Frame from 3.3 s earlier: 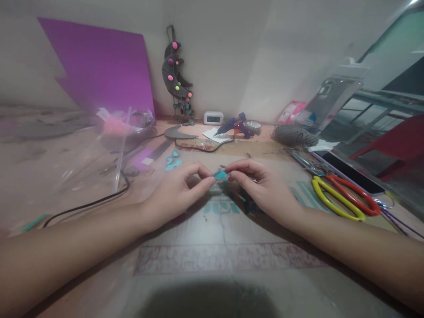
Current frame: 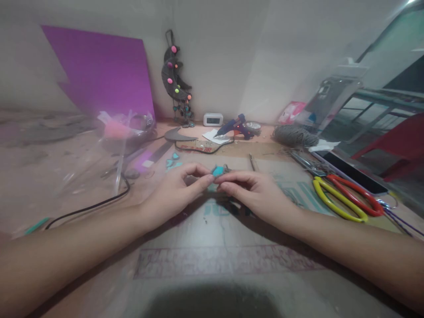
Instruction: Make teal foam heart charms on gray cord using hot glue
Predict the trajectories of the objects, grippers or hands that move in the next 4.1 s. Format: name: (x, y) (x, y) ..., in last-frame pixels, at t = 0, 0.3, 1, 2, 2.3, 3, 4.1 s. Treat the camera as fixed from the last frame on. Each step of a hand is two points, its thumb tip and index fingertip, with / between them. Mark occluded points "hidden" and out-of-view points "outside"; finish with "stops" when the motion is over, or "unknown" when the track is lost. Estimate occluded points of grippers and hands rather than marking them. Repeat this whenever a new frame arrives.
teal foam heart on gray cord: (218, 171) (217, 178) (219, 182) (217, 181) (217, 183) (218, 182) (218, 190)
left hand: (214, 176)/(210, 182) (215, 185)/(210, 191) (216, 180)/(211, 189) (220, 184)/(211, 194) (218, 186)/(213, 195) (217, 186)/(211, 194) (214, 186)/(213, 178)
right hand: (221, 185)/(214, 185) (219, 186)/(220, 189) (221, 184)/(221, 186) (224, 185)/(222, 182) (225, 188)/(219, 188) (223, 183)/(222, 184) (222, 192)/(222, 195)

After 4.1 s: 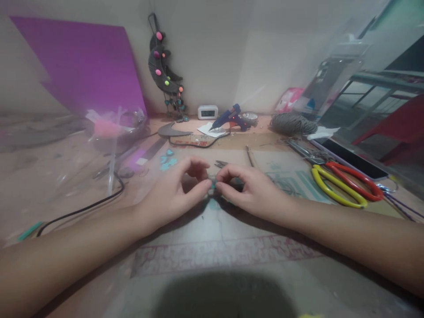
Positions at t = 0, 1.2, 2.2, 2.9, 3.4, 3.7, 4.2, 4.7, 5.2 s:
left hand: (209, 180)/(208, 172) (210, 184)/(206, 192) (210, 180)/(207, 188) (210, 179)/(212, 186) (213, 187)/(208, 199) (210, 178)/(210, 187) (210, 180)/(209, 186) stops
right hand: (218, 186)/(218, 189) (218, 182)/(216, 185) (216, 180)/(216, 178) (220, 179)/(220, 184) (220, 180)/(218, 186) (219, 180)/(218, 187) (218, 183)/(216, 186) (214, 189)/(213, 189) (216, 187)/(215, 190)

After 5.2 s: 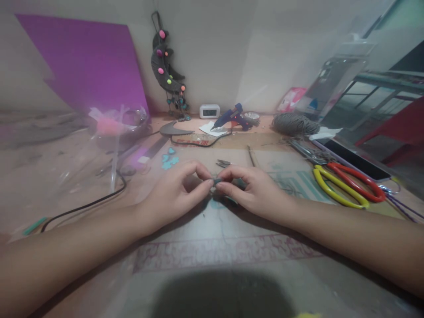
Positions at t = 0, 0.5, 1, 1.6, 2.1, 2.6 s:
teal foam heart on gray cord: (216, 181) (215, 177) (217, 174) (211, 172) (211, 171) (215, 174)
left hand: (209, 181)/(209, 183) (213, 182)/(214, 169) (212, 177)/(211, 185) (210, 172)/(207, 180) (210, 170)/(205, 180) (211, 175)/(208, 183)
right hand: (218, 185)/(216, 188) (218, 179)/(219, 185) (221, 174)/(221, 184) (232, 162)/(223, 166) (252, 162)/(240, 165) (252, 142)/(247, 148)

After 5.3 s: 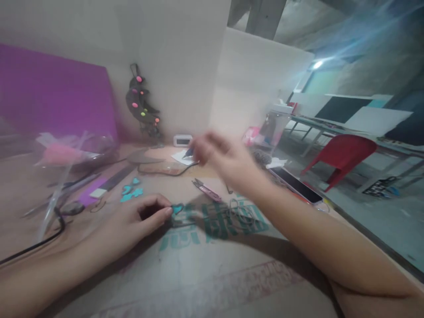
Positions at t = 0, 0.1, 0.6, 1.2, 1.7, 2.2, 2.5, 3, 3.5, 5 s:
teal foam heart on gray cord: (177, 209) (175, 207) (169, 199) (169, 197) (172, 195) (173, 195) (173, 196) (173, 196) (173, 195) (168, 195)
blue hot glue gun: (195, 148) (195, 148) (195, 148) (195, 148) (195, 148) (195, 148) (197, 148) (206, 138) (179, 174) (180, 179)
left hand: (174, 208)/(169, 219) (172, 205)/(168, 215) (169, 199)/(163, 211) (166, 194)/(170, 199) (167, 196)/(165, 207) (167, 196)/(164, 208) (167, 196)/(165, 207) (167, 197)/(165, 208) (167, 196)/(166, 206) (164, 194)/(159, 205)
right hand: (190, 149)/(187, 152) (172, 179)/(177, 182) (169, 194)/(171, 198) (173, 192)/(174, 198) (199, 158)/(198, 162) (213, 154)/(215, 141) (206, 158)/(207, 151) (210, 150)/(213, 156) (182, 188)/(185, 193) (190, 183)/(188, 190)

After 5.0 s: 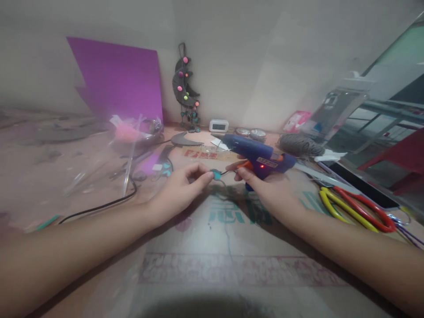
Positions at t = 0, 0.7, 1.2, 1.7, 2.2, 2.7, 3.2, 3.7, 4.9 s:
teal foam heart on gray cord: (216, 175) (212, 168) (210, 165) (210, 165) (210, 166) (211, 167) stops
blue hot glue gun: (258, 155) (266, 180) (257, 188) (274, 185) (263, 182) stops
left hand: (214, 173)/(208, 183) (208, 167)/(206, 174) (206, 165)/(205, 170) (206, 165)/(204, 171) (206, 166)/(205, 173) (208, 168)/(207, 174) stops
right hand: (238, 166)/(234, 173) (251, 189)/(250, 186) (245, 194)/(249, 193) (258, 194)/(256, 185) (249, 189)/(251, 189) (246, 192)/(252, 191) (245, 191)/(250, 190) stops

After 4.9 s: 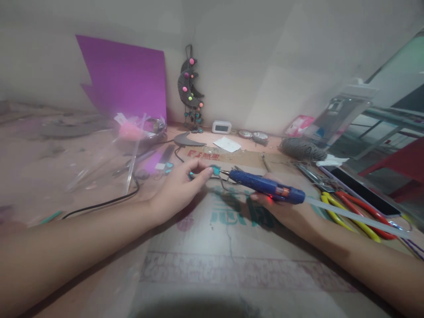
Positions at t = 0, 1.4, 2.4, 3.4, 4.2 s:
blue hot glue gun: (266, 186) hidden (267, 186) (267, 182) (259, 119)

